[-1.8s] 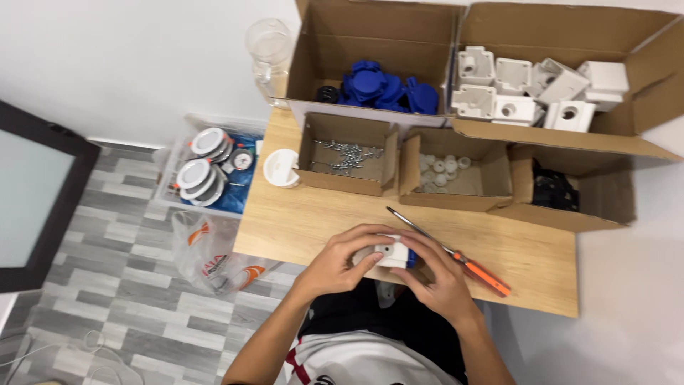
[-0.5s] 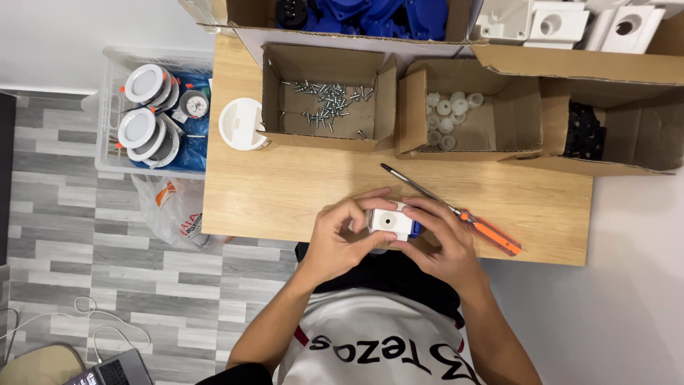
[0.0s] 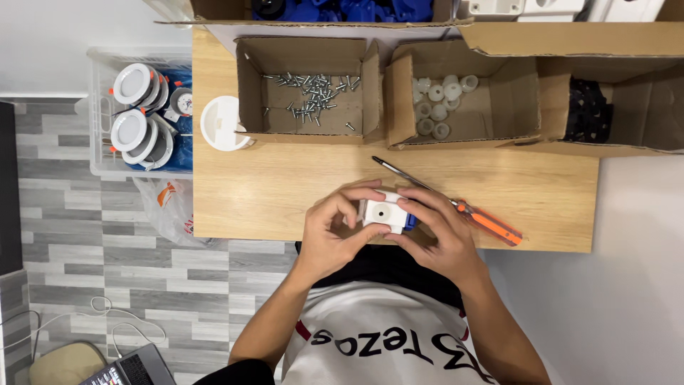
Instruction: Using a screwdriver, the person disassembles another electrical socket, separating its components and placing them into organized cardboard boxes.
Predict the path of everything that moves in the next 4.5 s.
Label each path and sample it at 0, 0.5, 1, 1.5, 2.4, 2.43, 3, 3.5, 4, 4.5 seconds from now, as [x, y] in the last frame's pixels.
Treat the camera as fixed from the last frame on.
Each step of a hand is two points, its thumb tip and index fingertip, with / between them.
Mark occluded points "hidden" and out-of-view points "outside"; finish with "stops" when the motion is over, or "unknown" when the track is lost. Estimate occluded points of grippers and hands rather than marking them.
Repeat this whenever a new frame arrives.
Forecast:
white and blue electrical socket: [388, 214] [391, 217] [395, 219] [399, 219] [395, 218] [394, 218] [378, 200] stops
orange-handled screwdriver: [461, 206] [461, 206] [461, 206] [461, 206] [463, 208] [466, 209] [505, 235] [499, 232] stops
white round plastic cap: [381, 213] [384, 215] [405, 207] [481, 123] hidden hidden hidden hidden hidden hidden
left hand: [391, 228]/[358, 228] [393, 222]/[389, 209] [412, 225]/[395, 192] [474, 143]/[468, 116] [414, 237]/[414, 213] [412, 236]/[411, 210] [399, 216]/[392, 181] [399, 217]/[392, 184] stops
right hand: [387, 229]/[398, 200] [388, 231]/[398, 202] [393, 232]/[404, 204] [397, 236]/[408, 205] [478, 227]/[491, 216] [486, 229]/[501, 218] [559, 244]/[562, 235] [548, 237]/[551, 232] [541, 238]/[539, 229] [546, 248]/[536, 213]

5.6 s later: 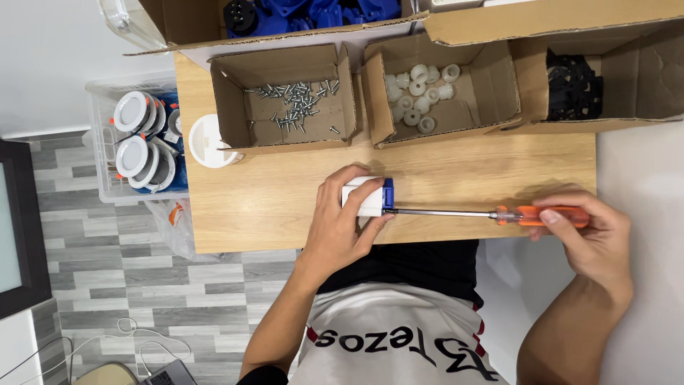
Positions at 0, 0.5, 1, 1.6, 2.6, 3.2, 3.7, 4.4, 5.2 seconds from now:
orange-handled screwdriver: [498, 215] [499, 215] [500, 214] [499, 216] [505, 218] [511, 222] [518, 224] [529, 200] [515, 206]
left hand: [390, 212]/[380, 180] [391, 213]/[381, 180] [392, 213]/[380, 180] [392, 212]/[380, 180] [393, 212]/[380, 180] [393, 212]/[376, 178] [392, 228]/[399, 223] [367, 211]/[365, 183] [402, 227]/[392, 195]
right hand: [544, 213]/[539, 206] [544, 229]/[546, 184] [539, 228]/[557, 201] [543, 212]/[534, 208] [550, 236]/[561, 228] [548, 244]/[562, 242] [555, 245]/[573, 243] [577, 219]/[586, 208] [575, 207]/[570, 202]

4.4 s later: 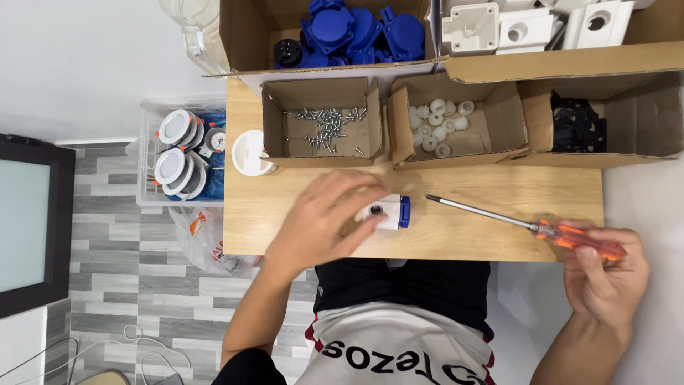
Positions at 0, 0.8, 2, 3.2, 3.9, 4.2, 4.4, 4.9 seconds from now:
orange-handled screwdriver: [538, 228] [524, 233] [513, 246] [511, 246] [508, 244] stops
left hand: [386, 219]/[386, 194] [416, 240]/[408, 210] [413, 238]/[409, 215] [404, 238]/[404, 220] [400, 233]/[404, 218] stops
right hand: [584, 248]/[592, 238] [582, 237]/[577, 232] [574, 249]/[560, 246] [542, 263]/[554, 263] [540, 262]/[548, 264] [554, 233]/[533, 237] [549, 252]/[549, 237] [544, 241]/[537, 223]

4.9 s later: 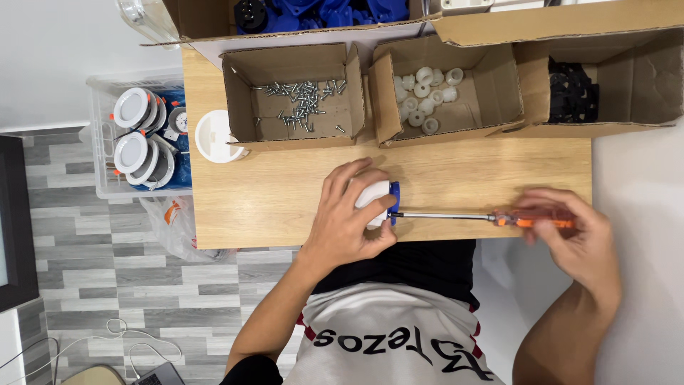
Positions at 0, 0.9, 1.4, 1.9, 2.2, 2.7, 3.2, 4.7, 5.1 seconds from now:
orange-handled screwdriver: [497, 218] [498, 221] [496, 218] [500, 215] [503, 215] [509, 214] [514, 210] [509, 208] [507, 213]
left hand: [387, 218]/[391, 202] [387, 215]/[391, 204] [386, 210]/[390, 200] [385, 210]/[391, 205] [387, 210]/[392, 206] [403, 215]/[400, 204] [394, 218]/[399, 215] [403, 217]/[393, 186] [397, 213]/[395, 191]
right hand: [534, 215]/[527, 197] [540, 221]/[534, 214] [542, 206]/[523, 211] [541, 227]/[541, 195] [545, 228]/[550, 217] [548, 228]/[559, 227] [551, 226]/[564, 222] [573, 215]/[564, 207] [568, 220]/[561, 212]

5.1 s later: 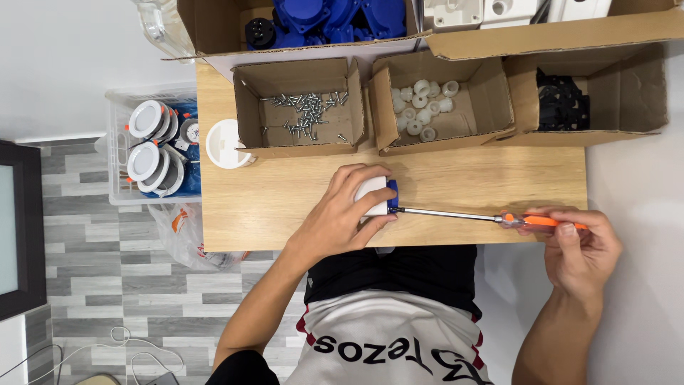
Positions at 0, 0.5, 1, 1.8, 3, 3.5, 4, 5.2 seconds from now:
orange-handled screwdriver: [504, 219] [504, 223] [499, 232] [495, 228] [500, 228] [497, 227] [500, 224] [503, 226]
left hand: [395, 216]/[393, 195] [395, 217]/[396, 197] [391, 218]/[397, 202] [391, 219]/[398, 205] [390, 217]/[398, 202] [388, 217]/[399, 203] [389, 217]/[405, 205] [393, 217]/[390, 221]
right hand: [564, 226]/[557, 219] [565, 227]/[552, 220] [549, 220]/[533, 244] [532, 234]/[531, 208] [536, 241]/[543, 228] [542, 216]/[522, 224] [534, 239]/[546, 222] [542, 224]/[537, 216]

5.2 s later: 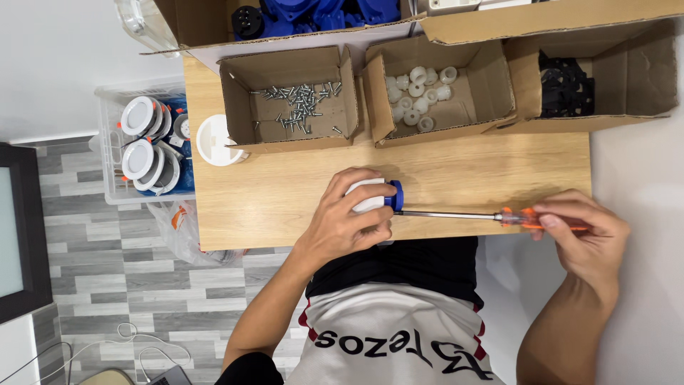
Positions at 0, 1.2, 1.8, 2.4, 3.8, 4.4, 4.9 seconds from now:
orange-handled screwdriver: [503, 217] [505, 224] [508, 225] [538, 216] [508, 210] [501, 206] [497, 203]
left hand: [390, 212]/[387, 216] [386, 211]/[384, 219] [385, 211]/[386, 215] [372, 194]/[367, 194] [383, 203]/[385, 182] [387, 202]/[389, 185] [381, 201]/[392, 187]
right hand: [544, 214]/[539, 206] [543, 240]/[549, 252] [539, 239]/[550, 224] [563, 233]/[584, 224] [556, 219]/[563, 206] [548, 205]/[546, 198] [535, 211]/[538, 197]

